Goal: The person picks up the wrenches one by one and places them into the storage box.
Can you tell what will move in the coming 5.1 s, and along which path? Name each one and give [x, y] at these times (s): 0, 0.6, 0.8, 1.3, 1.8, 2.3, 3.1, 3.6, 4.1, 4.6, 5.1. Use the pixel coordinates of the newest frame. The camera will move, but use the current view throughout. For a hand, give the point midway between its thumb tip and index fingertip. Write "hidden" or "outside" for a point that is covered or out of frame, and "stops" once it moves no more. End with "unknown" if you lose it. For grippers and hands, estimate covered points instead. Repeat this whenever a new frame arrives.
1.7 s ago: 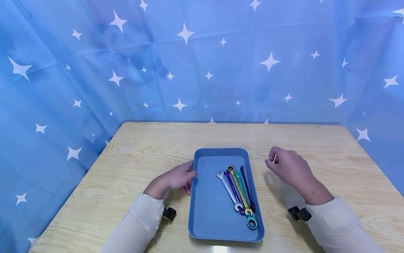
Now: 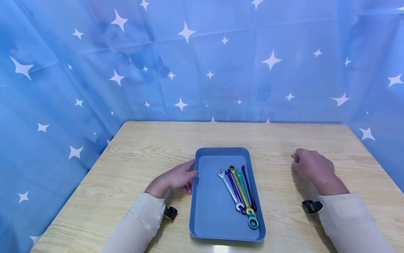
large gold ratcheting combination wrench: [311, 173] [313, 174] [314, 174] [306, 175] [304, 174] [299, 176] [299, 177] [300, 178] [298, 178] [296, 178] [293, 179]
right hand: [303, 165] [303, 165] [305, 166] [300, 167] [299, 170] [292, 168] [295, 171] [304, 179] [301, 179] stops

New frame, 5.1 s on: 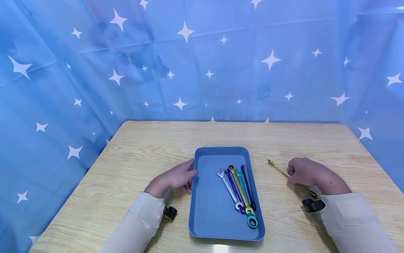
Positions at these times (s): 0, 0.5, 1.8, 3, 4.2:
large gold ratcheting combination wrench: [292, 179] [292, 178] [277, 177] [278, 179] [280, 180]
right hand: [298, 179] [297, 179] [288, 173] [282, 179] [283, 179]

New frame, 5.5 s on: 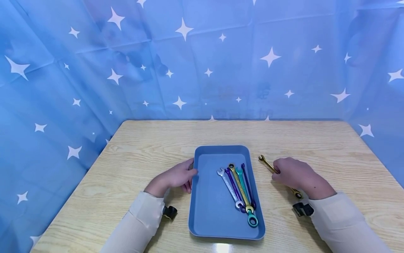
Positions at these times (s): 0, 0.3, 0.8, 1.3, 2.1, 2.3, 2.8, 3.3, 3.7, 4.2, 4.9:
large gold ratcheting combination wrench: [280, 176] [277, 176] [271, 175] [269, 172] [265, 170] [265, 169] [263, 169] [262, 170] [262, 170] [261, 171] [258, 175]
right hand: [283, 176] [280, 175] [275, 175] [273, 172] [268, 169] [267, 169] [265, 169] [262, 170] [262, 170] [261, 171] [259, 174]

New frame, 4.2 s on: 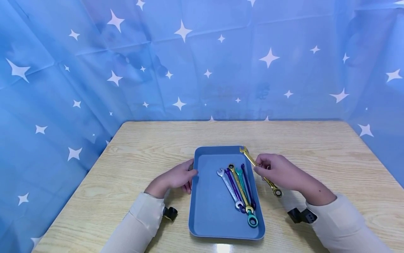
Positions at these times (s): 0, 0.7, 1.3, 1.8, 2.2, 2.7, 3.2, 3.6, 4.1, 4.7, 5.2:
large gold ratcheting combination wrench: [261, 171] [258, 175] [255, 176] [254, 177] [252, 178] [251, 180] [250, 181] [248, 180] [245, 180] [243, 179] [241, 180]
right hand: [261, 171] [259, 175] [256, 176] [255, 176] [254, 177] [252, 179] [251, 179] [249, 178] [247, 179] [245, 179] [244, 180]

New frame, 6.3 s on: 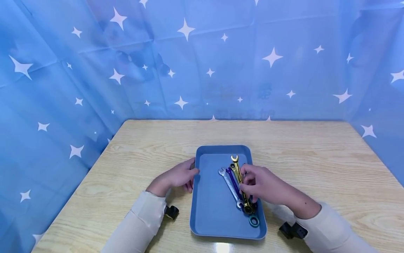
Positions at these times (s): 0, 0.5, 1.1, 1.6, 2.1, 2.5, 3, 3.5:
large gold ratcheting combination wrench: [241, 183] [238, 187] [232, 193] [229, 193] [228, 193] stops
right hand: [245, 185] [241, 188] [235, 193] [233, 192] [231, 193] stops

